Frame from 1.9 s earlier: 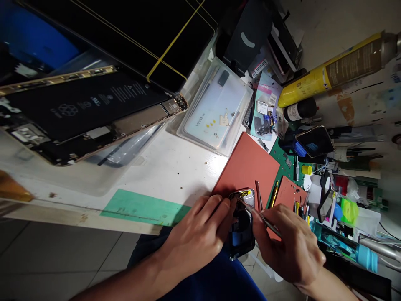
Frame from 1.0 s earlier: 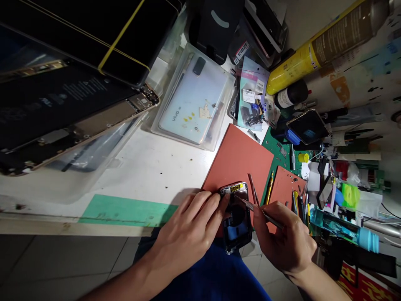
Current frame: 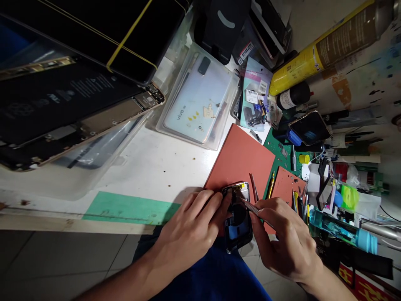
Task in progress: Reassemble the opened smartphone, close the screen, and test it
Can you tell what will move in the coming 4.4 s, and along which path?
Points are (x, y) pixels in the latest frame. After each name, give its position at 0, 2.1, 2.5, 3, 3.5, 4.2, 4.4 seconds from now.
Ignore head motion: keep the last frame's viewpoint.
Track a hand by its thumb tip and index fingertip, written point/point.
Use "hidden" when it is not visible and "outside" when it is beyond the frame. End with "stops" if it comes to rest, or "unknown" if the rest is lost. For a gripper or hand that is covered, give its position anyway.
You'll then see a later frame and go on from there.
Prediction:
opened smartphone body: (237, 217) (241, 217) (243, 216) (248, 221) (249, 224) (243, 222) (241, 221)
silver screwdriver with red cap: (257, 212) (289, 234) (283, 229) (304, 238) (294, 246) (290, 226) (269, 211)
left hand: (215, 215)/(229, 197) (223, 214)/(235, 201) (222, 211)/(235, 202) (226, 214)/(227, 224) (241, 234)/(227, 223) (231, 227)/(237, 207) (232, 225)/(234, 206)
right hand: (258, 219)/(252, 220) (283, 234)/(298, 235) (281, 232)/(296, 229) (299, 238)/(306, 243) (298, 258)/(294, 245) (285, 225)/(298, 224) (265, 209)/(270, 207)

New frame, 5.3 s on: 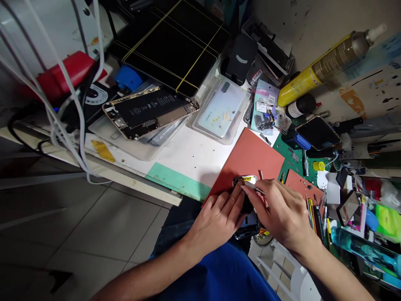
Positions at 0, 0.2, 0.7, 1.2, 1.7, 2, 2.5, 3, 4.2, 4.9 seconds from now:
opened smartphone body: (246, 208) (247, 208) (247, 207) (247, 207) (247, 208) (246, 207) (249, 208) (252, 200) (244, 199) (241, 199)
silver screwdriver with red cap: (256, 189) (255, 188) (251, 186) (256, 188) (256, 188) (275, 190) (322, 230) (314, 214) (291, 207) (291, 207)
metal tweezers: (261, 174) (261, 174) (261, 174) (261, 174) (261, 174) (261, 174) (261, 174) (261, 174) (261, 174) (267, 185)
left hand: (243, 211)/(244, 192) (243, 211)/(244, 190) (244, 212)/(243, 191) (244, 211)/(242, 191) (243, 211)/(242, 191) (242, 211)/(242, 191) (240, 215)/(239, 205) (266, 212)/(241, 195) (226, 220)/(220, 205) (239, 221)/(229, 201)
right hand: (252, 190)/(250, 190) (256, 191)/(246, 188) (256, 192)/(244, 189) (253, 187)/(246, 188) (251, 186)/(247, 187) (269, 189)/(269, 188) (324, 235)/(331, 239) (320, 226)/(317, 215) (302, 236)/(301, 228) (266, 193)/(264, 192)

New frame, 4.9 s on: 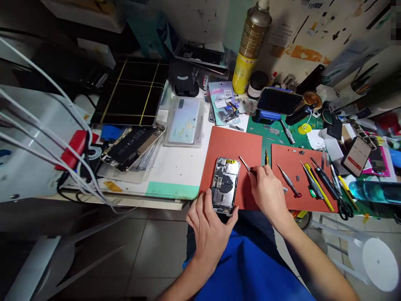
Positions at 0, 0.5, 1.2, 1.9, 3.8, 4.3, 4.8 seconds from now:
opened smartphone body: (224, 186) (223, 184) (220, 176) stops
metal tweezers: (246, 166) (259, 168) (260, 161) stops
left hand: (234, 205)/(207, 190) (226, 200)/(209, 183) (212, 192)/(210, 170) (213, 195)/(214, 173) (197, 199)/(206, 197) (253, 222)/(272, 219) (254, 215)/(264, 207)
right hand: (252, 174)/(253, 173) (273, 170)/(264, 163) (256, 163)/(249, 162) (242, 157)/(235, 156) unknown

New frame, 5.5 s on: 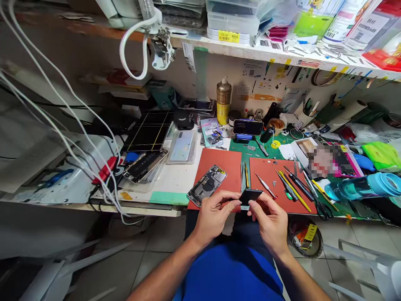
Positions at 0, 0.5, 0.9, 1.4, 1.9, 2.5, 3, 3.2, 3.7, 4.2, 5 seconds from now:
black L-shaped battery: (249, 196) (248, 193) (247, 191) (246, 191) (244, 188) (212, 194) (199, 187) stops
left hand: (240, 200)/(240, 199) (241, 194)/(239, 195) (234, 190)/(237, 186) (238, 190)/(237, 191) (231, 189)/(234, 187) (180, 203)/(183, 196) (203, 208)/(190, 193) (203, 207)/(196, 192) stops
right hand: (250, 201)/(250, 203) (247, 198)/(249, 199) (249, 196)/(248, 194) (247, 196)/(248, 196) (245, 193)/(247, 193) (225, 190)/(228, 191) (210, 182)/(216, 185) (208, 182)/(217, 185) (210, 182)/(218, 184) (208, 179)/(217, 184) (212, 181)/(217, 184)

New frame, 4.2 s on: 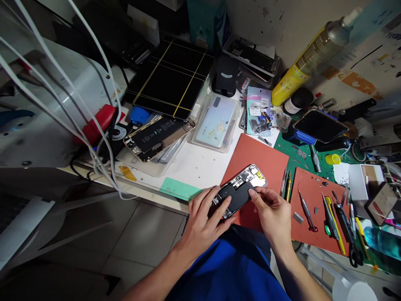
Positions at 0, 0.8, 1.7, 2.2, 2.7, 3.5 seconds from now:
left hand: (227, 213)/(231, 199) (228, 214)/(230, 197) (231, 209)/(235, 190) stops
right hand: (251, 189)/(253, 192) (252, 190)/(252, 192) (241, 183)/(240, 187) stops

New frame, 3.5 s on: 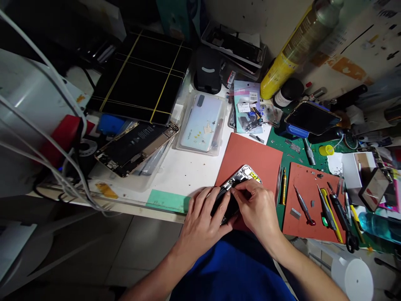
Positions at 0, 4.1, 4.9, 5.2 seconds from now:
phone screen panel: (236, 46) hidden hidden (215, 78)

